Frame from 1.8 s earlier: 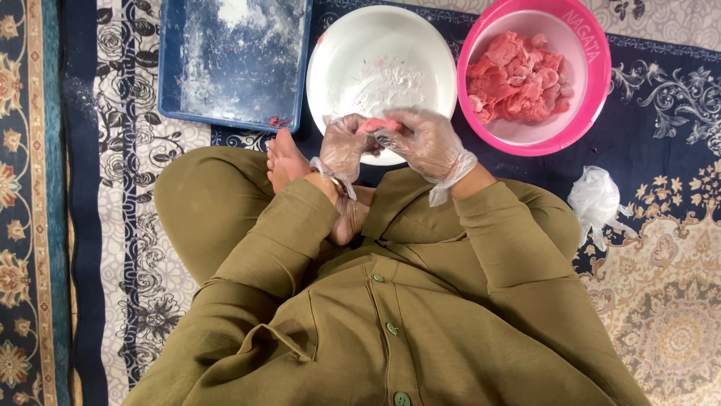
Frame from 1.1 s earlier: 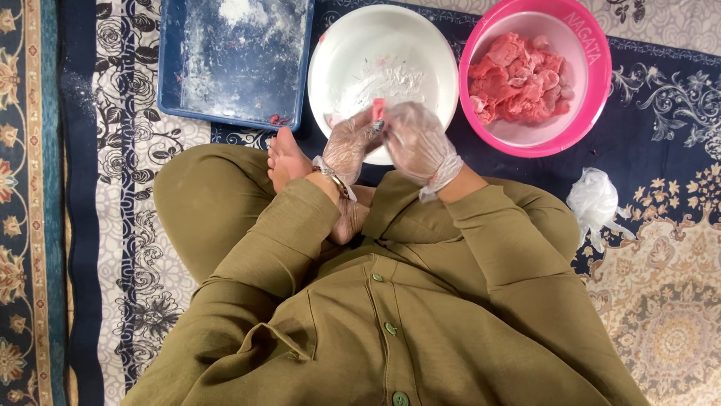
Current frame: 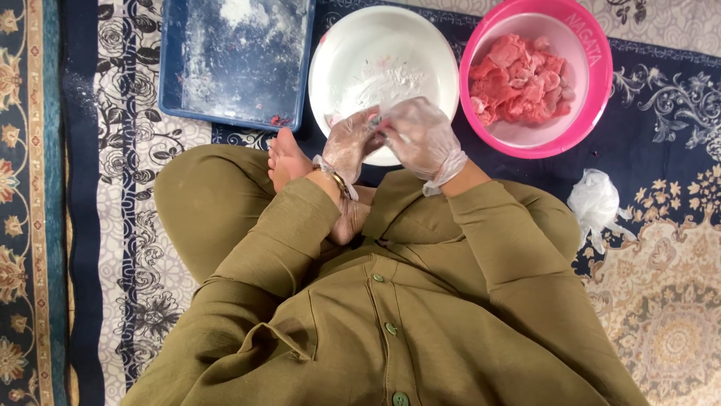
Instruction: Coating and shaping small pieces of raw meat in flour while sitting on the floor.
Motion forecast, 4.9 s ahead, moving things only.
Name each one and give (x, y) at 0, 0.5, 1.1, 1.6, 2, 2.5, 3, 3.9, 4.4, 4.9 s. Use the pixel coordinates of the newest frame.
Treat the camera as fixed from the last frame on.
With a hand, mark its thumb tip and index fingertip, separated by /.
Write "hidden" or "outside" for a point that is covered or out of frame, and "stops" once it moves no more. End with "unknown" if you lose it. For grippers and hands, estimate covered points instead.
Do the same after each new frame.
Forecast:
small piece of pink meat: (377, 123) (381, 127) (393, 126) (380, 120) (384, 127) (387, 128) (386, 126) (393, 125) (390, 131) (383, 134)
left hand: (384, 114)/(381, 106) (386, 128)/(384, 121) (386, 127)/(389, 124) (393, 121)/(387, 107) (396, 127)/(396, 117) (388, 132)/(389, 129) (390, 120)/(391, 117) (321, 128)/(308, 133) (392, 133)/(390, 118) (383, 124)/(382, 121)
right hand: (382, 128)/(383, 124) (380, 130)/(374, 114) (394, 132)/(384, 123) (380, 140)/(377, 110) (383, 131)/(378, 118) (385, 106)/(382, 118) (379, 132)/(380, 121) (376, 134)/(386, 113) (394, 116)/(387, 107) (383, 135)/(386, 116)

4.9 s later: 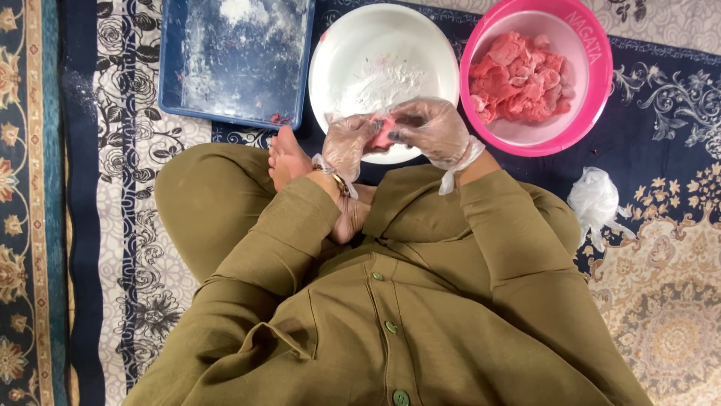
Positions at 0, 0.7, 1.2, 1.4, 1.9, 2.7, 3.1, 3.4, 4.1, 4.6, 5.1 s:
small piece of pink meat: (383, 132) (378, 130) (384, 127) (390, 124) (387, 130) (389, 125) (391, 123) (392, 119) (385, 123) (383, 127) (378, 113)
left hand: (383, 123)/(382, 119) (385, 123)/(383, 118) (391, 131)/(391, 116) (400, 139)/(397, 120) (314, 133)/(305, 134) (376, 121)/(379, 129) (390, 109)/(398, 131) (380, 115)/(379, 110) (385, 124)/(381, 112) (382, 135)/(388, 136) (382, 121)/(378, 107)
right hand: (383, 134)/(386, 114) (383, 134)/(392, 99) (379, 125)/(387, 115) (387, 119)/(396, 120) (375, 137)/(377, 117) (377, 129)/(388, 105) (389, 125)/(379, 119) (396, 120)/(390, 110) (375, 135)/(375, 108) (386, 139)/(392, 122) (372, 135)/(378, 108)

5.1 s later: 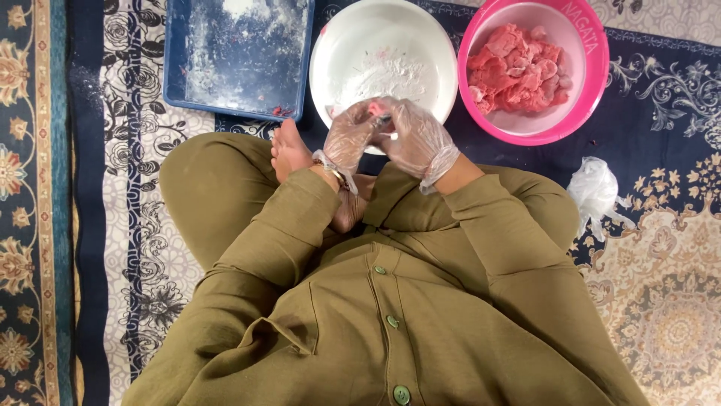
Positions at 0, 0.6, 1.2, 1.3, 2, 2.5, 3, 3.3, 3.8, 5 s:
small piece of pink meat: (377, 111) (388, 133) (405, 136) (402, 136) (406, 100) (386, 92) (388, 112) (388, 105) (397, 114) (377, 114)
left hand: (382, 119)/(377, 105) (396, 152)/(403, 142) (423, 139)/(419, 121) (420, 141)/(421, 124) (396, 112)/(396, 104) (393, 104)/(385, 90) (396, 112)/(398, 98) (386, 108)/(380, 80) (383, 110)/(388, 109) (376, 95)/(384, 82)
right hand: (372, 132)/(377, 105) (370, 135)/(372, 95) (406, 156)/(415, 135) (404, 153)/(411, 136) (408, 96)/(414, 88) (422, 102)/(417, 85) (395, 121)/(392, 102) (390, 125)/(384, 85) (396, 118)/(392, 102) (385, 121)/(379, 109)

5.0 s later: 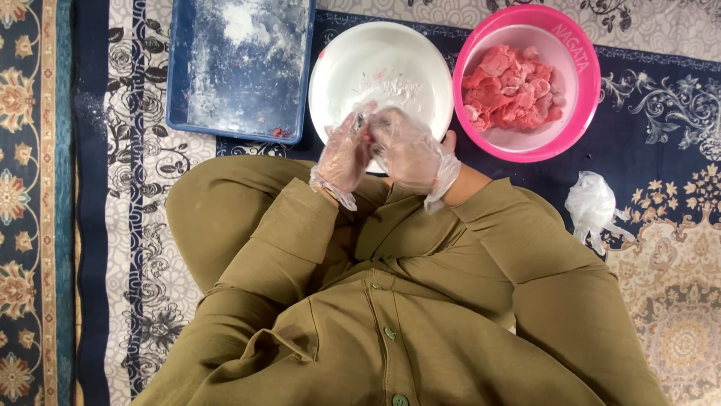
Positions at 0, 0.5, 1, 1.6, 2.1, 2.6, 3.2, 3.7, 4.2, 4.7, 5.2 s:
small piece of pink meat: (367, 133) hidden hidden hidden hidden hidden (389, 78) (422, 77) (395, 125) (389, 108) hidden
left hand: (366, 115)/(375, 102) (359, 176)/(348, 133) (334, 151)/(330, 91) (317, 98)/(401, 102) (331, 175)/(335, 120) (371, 126)/(451, 82) (403, 56)/(401, 42) (328, 65)/(345, 58) (328, 112)/(335, 91) (356, 119)/(357, 101) (371, 104)/(372, 104)
right hand: (374, 141)/(368, 129) (458, 123)/(395, 79) (352, 147)/(353, 94) (370, 184)/(362, 129) (332, 213)/(314, 139) (341, 201)/(338, 124) (407, 98)/(411, 13) (416, 80)/(411, 65) (394, 120)/(395, 98) (373, 131)/(385, 105) (375, 120)/(377, 77)

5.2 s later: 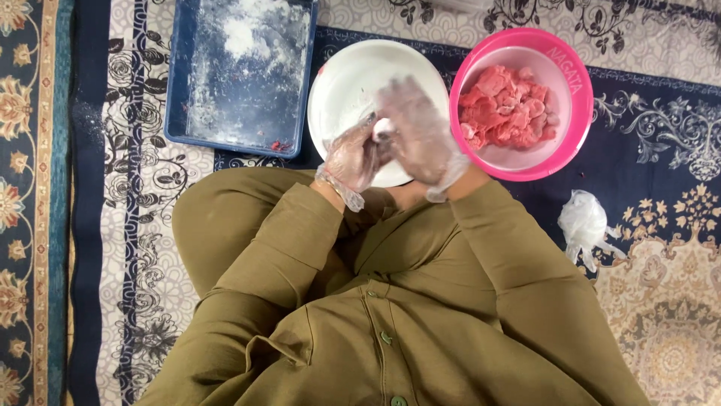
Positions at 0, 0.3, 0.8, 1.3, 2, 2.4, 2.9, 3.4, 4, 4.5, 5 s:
small piece of pink meat: hidden hidden hidden (356, 132) (355, 136) (363, 130) (367, 122) (379, 132) stops
left hand: (372, 118)/(373, 118) (348, 99)/(383, 98) (384, 121)/(387, 114) (352, 99)/(371, 111) (349, 107)/(366, 123) (363, 111)/(371, 107) (373, 123)/(366, 111) (374, 131)/(371, 124) (378, 132)/(375, 124) (380, 127)/(370, 121) (381, 128)/(377, 122)
right hand: (375, 135)/(379, 94) (361, 146)/(360, 105) (386, 164)/(396, 127) (405, 170)/(408, 168) (391, 139)/(384, 130) (393, 178)/(406, 178) (378, 139)/(381, 121) (382, 131)/(382, 127) (384, 130)/(379, 125) (401, 114)/(396, 114) (386, 133)/(377, 121)

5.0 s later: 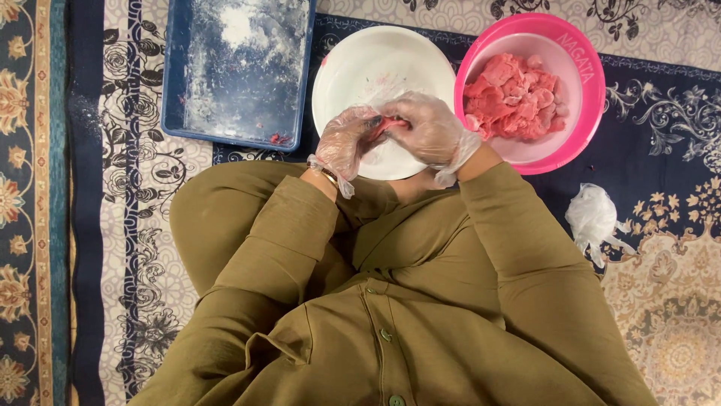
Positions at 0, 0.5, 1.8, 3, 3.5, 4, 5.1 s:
small piece of pink meat: (386, 124) (367, 138) (376, 137) hidden hidden hidden hidden
left hand: (383, 119)/(379, 113) (373, 124)/(376, 126) (363, 90)/(388, 97) (340, 153)/(368, 91) (382, 115)/(346, 87) (312, 95)/(376, 98) (302, 109)/(353, 127)
right hand: (388, 124)/(378, 111) (462, 116)/(451, 88) (370, 135)/(361, 111) (352, 141)/(346, 92) (340, 145)/(377, 91) (338, 161)/(340, 116) (366, 129)/(360, 83)

